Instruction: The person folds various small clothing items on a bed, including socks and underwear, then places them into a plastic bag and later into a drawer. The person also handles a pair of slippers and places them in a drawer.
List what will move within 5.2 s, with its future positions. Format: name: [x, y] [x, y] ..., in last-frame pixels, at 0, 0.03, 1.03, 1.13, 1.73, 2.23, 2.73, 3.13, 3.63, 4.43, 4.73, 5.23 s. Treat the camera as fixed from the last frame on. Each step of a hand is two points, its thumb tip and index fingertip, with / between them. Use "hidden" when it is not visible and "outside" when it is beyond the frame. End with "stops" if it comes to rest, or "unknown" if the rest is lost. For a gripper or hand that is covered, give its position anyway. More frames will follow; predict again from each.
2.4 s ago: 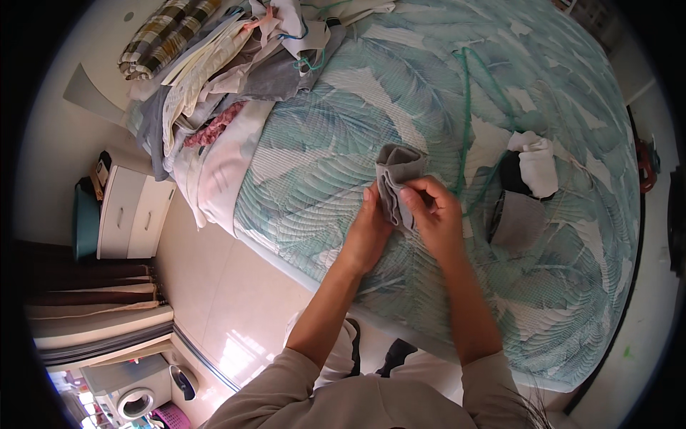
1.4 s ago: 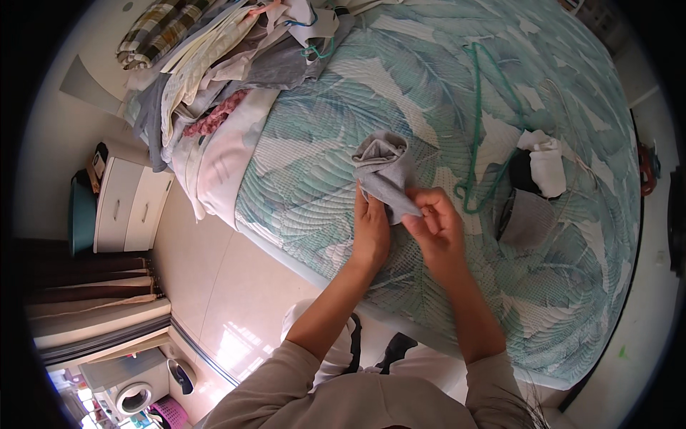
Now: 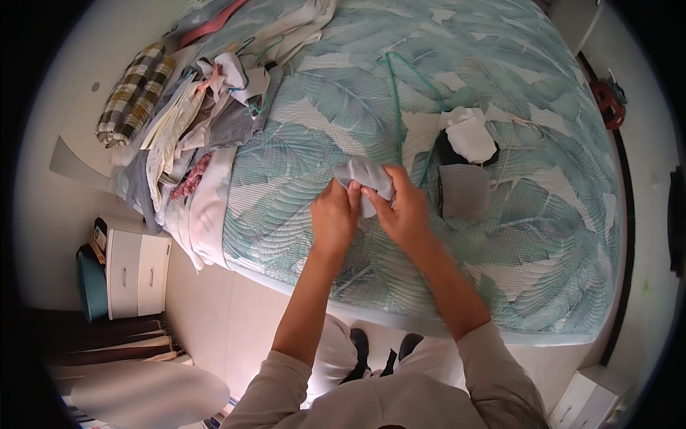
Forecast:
light gray socks: [364, 180] [372, 178] [492, 157] [487, 174] [548, 173] [559, 157] [559, 151] [551, 149] [498, 147] [319, 118] [317, 119] [325, 126]
stack of folded gray and white socks: [464, 191] [464, 191] [458, 164] [454, 176] [524, 144] [538, 131] [537, 127] [529, 127] [463, 123] [302, 112] [314, 102] [309, 159]
folded black socks: [447, 150] [447, 150] hidden hidden [442, 164] [472, 138] [449, 128] [480, 149] [375, 147] [293, 119] [294, 118] [287, 117]
folded white socks: [468, 133] [468, 133] [468, 133] [468, 133] [468, 133] [470, 122] [449, 159] [462, 183] [359, 193] [308, 159] [312, 156] [292, 155]
folded black socks: [491, 153] [491, 153] [491, 153] [491, 153] [491, 153] [491, 153] [491, 153] [490, 173] [380, 179] [283, 140] [287, 132] [280, 130]
left hand: [359, 183]/[352, 177] [362, 179]/[355, 174] [438, 165]/[444, 142] [436, 178]/[445, 155] [441, 166]/[435, 138] [471, 142]/[465, 122] [453, 125]/[442, 119] [495, 176]/[474, 143] [388, 170]/[365, 145] [307, 140]/[276, 124] [307, 139]/[299, 124] [301, 280]/[279, 254]
right hand: [371, 189]/[384, 170] [377, 186]/[390, 167] [475, 166]/[478, 145] [468, 188]/[476, 154] [547, 181]/[544, 154] [566, 160]/[553, 137] [569, 154]/[551, 131] [561, 151]/[544, 131] [516, 145]/[502, 124] [338, 118]/[358, 103] [333, 131]/[355, 107] [361, 182]/[387, 145]

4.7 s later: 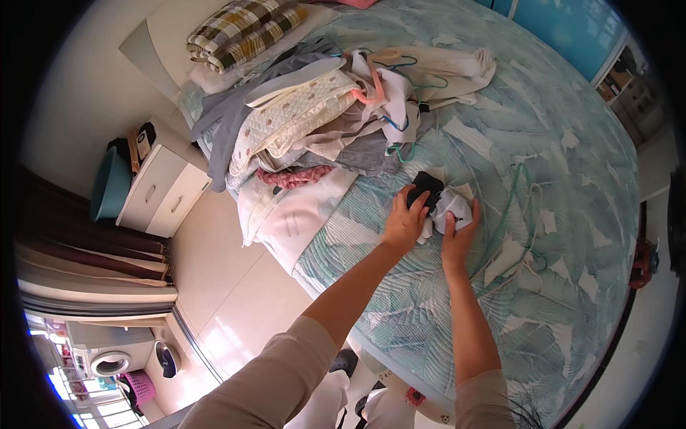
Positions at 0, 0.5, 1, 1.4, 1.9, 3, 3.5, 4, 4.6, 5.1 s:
stack of folded gray and white socks: [460, 194] [436, 261] stops
white insoles: [296, 82] [296, 82] [296, 82] [296, 82] [303, 86] [431, 269] [469, 265] [482, 257] stops
white shoelaces: hidden [251, 81] [251, 81] [251, 81] [251, 81] [251, 81] [251, 81] [251, 81] [256, 81] [238, 44]
left hand: [426, 208]/[428, 191] [358, 319]/[348, 287] [282, 344]/[274, 321] [289, 250]/[275, 221] [271, 115]/[267, 105] [372, 269]/[371, 265] [395, 286]/[398, 265] [324, 211]/[325, 194] [258, 98]/[261, 92] [238, 60]/[244, 58]
right hand: [450, 214]/[476, 203] [450, 273]/[484, 255] [426, 309]/[456, 306] [339, 243]/[341, 240] [294, 121]/[305, 131] [419, 290]/[418, 291] [466, 286]/[486, 279] [385, 226]/[398, 217] [241, 125]/[245, 121] [253, 68]/[250, 83]

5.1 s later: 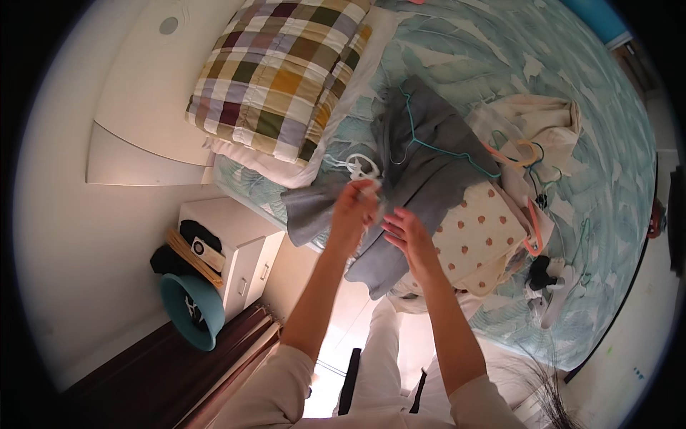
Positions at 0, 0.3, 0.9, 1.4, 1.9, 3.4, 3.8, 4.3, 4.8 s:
white shoelaces: [361, 172] [484, 248] [593, 375] hidden outside hidden hidden hidden hidden
left hand: [372, 195]/[371, 182] [411, 248]/[413, 238] [585, 370]/[599, 349] unknown
right hand: [411, 214]/[393, 213] [509, 209]/[500, 205] [608, 337]/[602, 331] [613, 402]/[614, 395] unknown

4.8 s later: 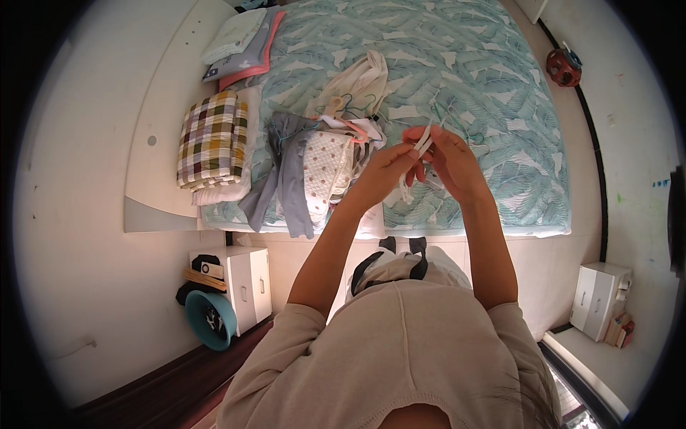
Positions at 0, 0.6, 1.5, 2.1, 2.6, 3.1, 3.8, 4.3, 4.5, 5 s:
white shoelaces: [421, 145] [409, 126] [393, 138] [422, 161] [413, 162] [401, 158] [358, 146] [373, 144] [372, 151] [360, 171]
left hand: [417, 153]/[427, 161] [393, 117]/[406, 127] [365, 89]/[380, 92] [410, 162]/[412, 173] [390, 129]/[396, 142] [358, 114]/[369, 115] [346, 115]/[350, 118] [345, 109]/[349, 103] [315, 117]/[311, 110] [290, 127]/[290, 123]
right hand: [437, 127]/[413, 137] [461, 110]/[441, 116] [406, 156]/[403, 156] [431, 148]/[425, 150] [433, 154]/[429, 151] [484, 139]/[478, 146] [507, 133]/[499, 129] [388, 155]/[383, 167] [398, 164]/[396, 174] [421, 200]/[421, 206]

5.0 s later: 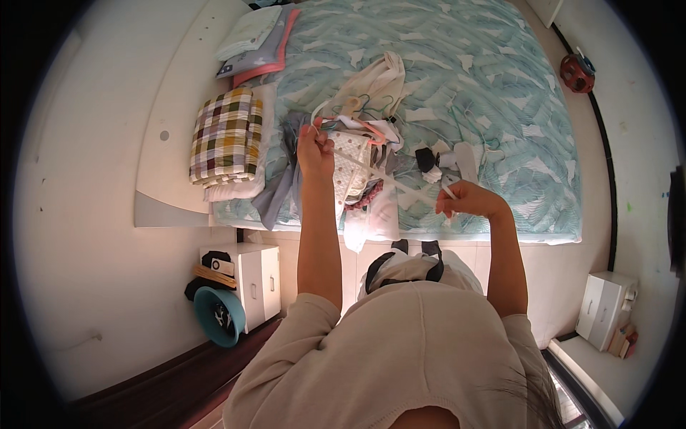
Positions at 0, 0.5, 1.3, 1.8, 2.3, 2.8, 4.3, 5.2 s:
white shoelaces: [381, 175] [402, 178] [391, 170] [409, 148] [413, 150] [406, 151] [411, 132] [412, 67]
left hand: [309, 128]/[309, 123] [345, 138]/[348, 135] [360, 116]/[364, 119] [395, 157]/[401, 158] [405, 149]/[410, 151] [397, 146]/[401, 154] [357, 138]/[359, 153] [395, 72]/[398, 87]
right hand: [441, 206]/[440, 212] [442, 157]/[446, 162] [418, 238]/[427, 236] [424, 140]/[418, 150] [420, 151]/[412, 143] [427, 146]/[424, 139] [555, 121]/[556, 121] [423, 75]/[434, 82]

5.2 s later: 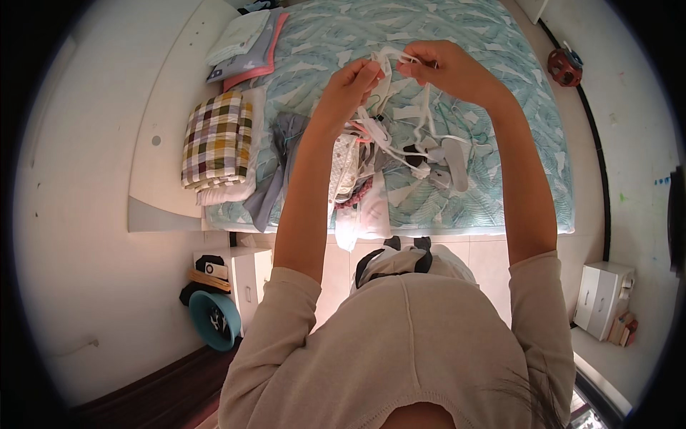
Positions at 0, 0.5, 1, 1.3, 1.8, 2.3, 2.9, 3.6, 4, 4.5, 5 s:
white shoelaces: [394, 59] [428, 47] [401, 64] [420, 79] [382, 136] [396, 116] [403, 136] [399, 140] [402, 143] [410, 147] [416, 168]
left hand: [378, 64]/[382, 80] [406, 28]/[418, 39] [393, 54]/[409, 73] [371, 103]/[374, 124] [393, 98]/[393, 118] [383, 119]/[384, 138] [403, 146]/[404, 140] [400, 136]/[405, 149] [401, 141]/[402, 155] [412, 155]/[404, 162] [413, 160]/[414, 157]
right hand: [405, 66]/[416, 73] [424, 24]/[429, 33] [400, 0]/[406, 15] [501, 20]/[491, 25] [388, 119]/[382, 102] [420, 107]/[421, 116] [416, 126]/[413, 121] [405, 147]/[405, 141] [413, 151]/[414, 140] [420, 149]/[421, 144] [419, 158]/[418, 161]

